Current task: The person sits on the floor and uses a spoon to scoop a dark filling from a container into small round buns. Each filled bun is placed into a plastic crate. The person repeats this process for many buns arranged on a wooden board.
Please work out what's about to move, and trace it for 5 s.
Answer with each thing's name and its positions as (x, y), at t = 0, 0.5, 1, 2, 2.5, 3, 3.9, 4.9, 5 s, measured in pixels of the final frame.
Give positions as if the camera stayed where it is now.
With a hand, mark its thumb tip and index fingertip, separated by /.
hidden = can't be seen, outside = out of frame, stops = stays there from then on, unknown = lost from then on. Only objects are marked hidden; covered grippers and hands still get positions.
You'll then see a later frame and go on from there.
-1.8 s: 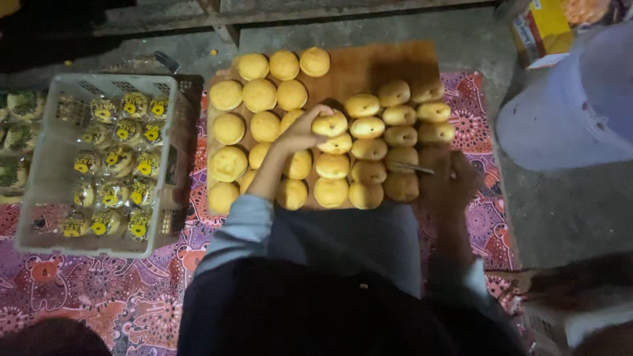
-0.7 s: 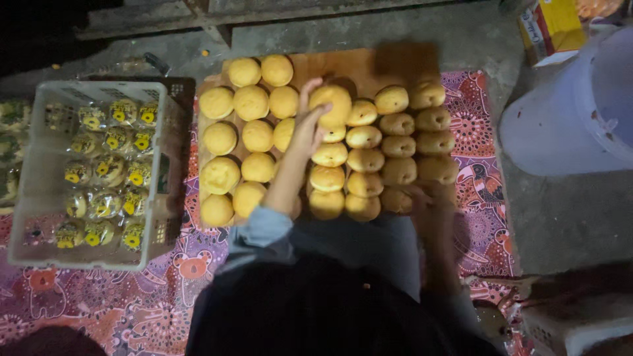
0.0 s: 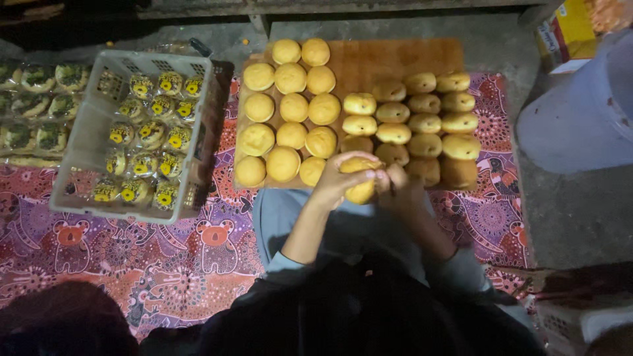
thin metal utensil: hidden hidden hidden hidden (384, 181) (343, 195) hidden (407, 199) (413, 207)
round golden bun: (359, 180) (362, 183) (365, 171) (359, 75) (353, 85) stops
round golden bun: (314, 171) (314, 171) (314, 171) (314, 171) (316, 172) (305, 183) (332, 232) (315, 185) (315, 183)
left hand: (372, 174)/(374, 160) (367, 167)/(365, 160) (361, 152)/(360, 146) (345, 86)/(352, 62) (325, 181)/(311, 164) (300, 163)/(310, 162) (333, 204)/(335, 200) (317, 190)/(330, 169) (313, 184)/(332, 168)
right hand: (379, 175)/(386, 179) (377, 162)/(383, 173) (377, 150)/(380, 155) (498, 168)/(488, 179) (399, 173)/(395, 176) (351, 200)/(355, 194) (347, 202)/(359, 215) (423, 183)/(422, 197) (428, 194)/(425, 203)

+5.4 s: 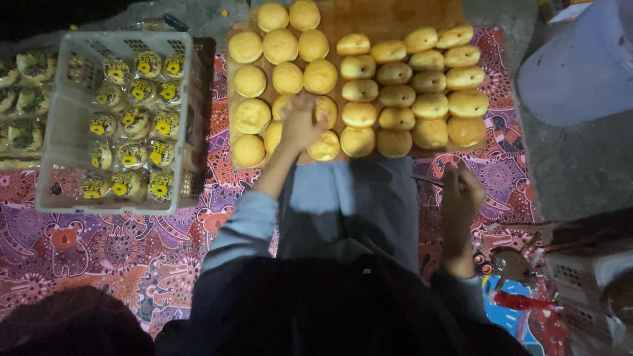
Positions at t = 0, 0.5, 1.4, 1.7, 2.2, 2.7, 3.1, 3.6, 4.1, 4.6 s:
thin metal utensil: (435, 182) (372, 151) (366, 176) (360, 187) hidden hidden hidden (439, 159) (430, 180) (361, 151)
round golden bun: (323, 112) (323, 122) (325, 163) (337, 174) (350, 169) (349, 165) (341, 157) (330, 125) (325, 122) (325, 122)
round golden bun: (319, 76) (319, 76) (319, 76) (319, 76) (319, 76) (319, 76) (319, 76) (319, 76) (323, 78) (326, 140)
left hand: (330, 121)/(320, 101) (316, 115)/(316, 100) (306, 140)/(330, 137) (327, 148)/(344, 147) (338, 147)/(347, 144) (340, 150)/(343, 146) (355, 168)/(342, 141) (322, 138)/(337, 116) (330, 82)/(315, 62) (307, 127)/(319, 118)
right hand: (449, 169)/(445, 180) (381, 156)/(383, 151) (367, 171)/(380, 175) (358, 193)/(372, 191) (374, 155)/(381, 164) (365, 145)/(370, 156) (363, 148)/(362, 139) (466, 141)/(454, 152) (452, 165)/(444, 173) (366, 155)/(373, 153)

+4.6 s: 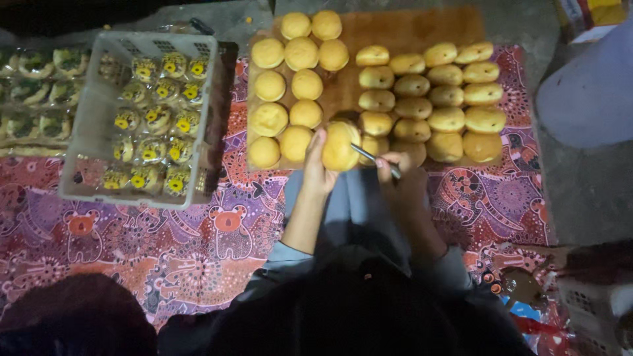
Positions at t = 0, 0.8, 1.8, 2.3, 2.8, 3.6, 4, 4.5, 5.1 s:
thin metal utensil: (375, 159) (383, 159) (397, 143) (503, 185) hidden hidden hidden hidden (455, 140)
round golden bun: (340, 146) (356, 170) (351, 120) (344, 106) stops
round golden bun: (333, 54) (333, 54) (333, 54) (333, 54) (343, 50) (348, 171) (356, 174) (366, 164) (348, 78)
left hand: (322, 133)/(335, 125) (353, 144)/(359, 140) (350, 145)/(356, 111) (340, 117)/(352, 103) (347, 59)/(336, 43) (359, 158)/(358, 146) (350, 151)/(350, 143) (357, 145)/(359, 139) (341, 96)/(353, 67)
right hand: (380, 163)/(386, 162) (371, 152)/(375, 164) (409, 128)/(422, 126) (500, 162)/(489, 176) (461, 158)/(459, 160) (367, 166)/(376, 172) (368, 153)/(372, 161) (373, 141)/(382, 156) (482, 121)/(475, 140)

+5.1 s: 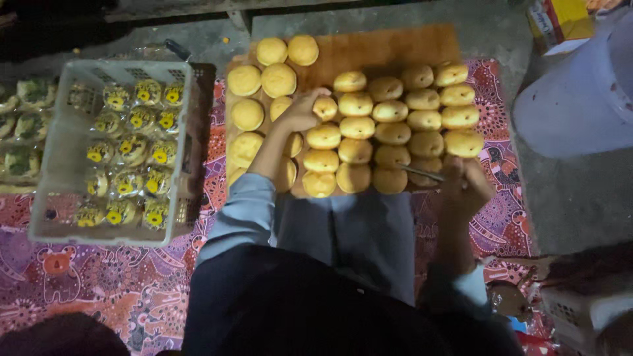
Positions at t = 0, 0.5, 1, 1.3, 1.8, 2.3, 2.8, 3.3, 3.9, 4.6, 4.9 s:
thin metal utensil: (431, 175) (459, 181) (420, 170) (393, 170) (385, 198) (401, 189) (418, 181) (435, 172) (444, 193) (341, 199) (336, 219)
round golden bun: (303, 50) (303, 39) (346, 68) (351, 148) (360, 197) (359, 199) (345, 184) (316, 82) (321, 84) stops
round golden bun: (282, 174) (282, 174) (282, 174) (282, 174) (282, 174) (282, 174) (282, 174) (282, 174) (282, 174) (304, 208) (299, 213)
left hand: (320, 121)/(330, 93) (296, 41)/(287, 51) (341, 64)/(331, 45) (333, 134)/(341, 122) (366, 183)/(369, 169) (361, 180)/(361, 167) (355, 170)/(348, 150) (313, 93)/(325, 70) (278, 125)/(273, 121) (296, 211)/(287, 178) (277, 202)/(288, 183)
right hand: (456, 158)/(450, 175) (482, 168)/(469, 181) (437, 167)/(433, 162) (402, 173)/(407, 171) (390, 184)/(392, 190) (379, 171)/(386, 185) (362, 158)/(371, 175) (461, 156)/(454, 178) (470, 178)/(459, 189) (346, 203)/(346, 198) (339, 225)/(345, 219)

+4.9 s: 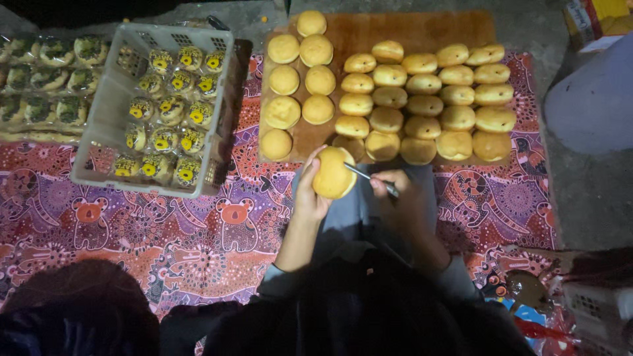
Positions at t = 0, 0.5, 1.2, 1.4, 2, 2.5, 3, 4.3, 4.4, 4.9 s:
thin metal utensil: (370, 178) (376, 183) (375, 176) (375, 173) (374, 166) (433, 162) (410, 173) hidden hidden hidden
round golden bun: (333, 173) (350, 181) (361, 199) (363, 192) (353, 175) (321, 141) (312, 140) stops
round golden bun: (318, 109) (318, 109) (318, 109) (318, 109) (318, 109) (318, 109) (326, 105) (349, 169) (350, 164) (348, 155)
left hand: (314, 159)/(325, 145) (352, 171)/(353, 158) (356, 170)/(365, 171) (350, 173)/(356, 172) (371, 197)/(347, 158) (316, 156)/(334, 133) (331, 117)/(321, 92) (342, 148)/(349, 145) (337, 145)/(344, 140) (356, 178)/(354, 140)
right hand: (372, 182)/(378, 179) (381, 170)/(382, 181) (366, 178)/(373, 188) (367, 167)/(377, 177) (366, 161)/(364, 155) (454, 147)/(454, 161) (425, 156)/(423, 160) (359, 155)/(369, 164) (365, 148)/(366, 157) (360, 143)/(367, 148)

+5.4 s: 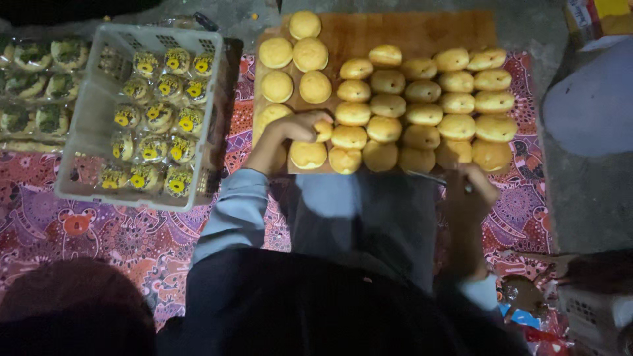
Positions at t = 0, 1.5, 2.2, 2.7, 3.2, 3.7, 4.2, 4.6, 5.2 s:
thin metal utensil: (435, 179) (369, 189) (366, 185) (393, 165) (424, 142) (411, 153) (368, 159) (357, 186) hidden
round golden bun: (315, 87) (344, 182) (343, 189) (343, 163) (321, 108) stops
round golden bun: (311, 54) (311, 54) (311, 54) (311, 54) (311, 54) (324, 51) (324, 151) (333, 203) (330, 197)
left hand: (315, 135)/(332, 122) (353, 171)/(356, 155) (341, 164)/(345, 159) (349, 185)/(346, 146) (318, 112)/(330, 101) (328, 56)/(308, 37) (306, 142)/(312, 120) (346, 194)/(347, 170) (320, 175)/(324, 169)
right hand: (455, 163)/(455, 176) (367, 176)/(372, 185) (357, 169)/(362, 178) (362, 157)/(367, 150) (442, 123)/(438, 134) (429, 139)/(431, 143) (373, 164)/(381, 159) (352, 191)/(359, 197) (337, 173)/(345, 177)

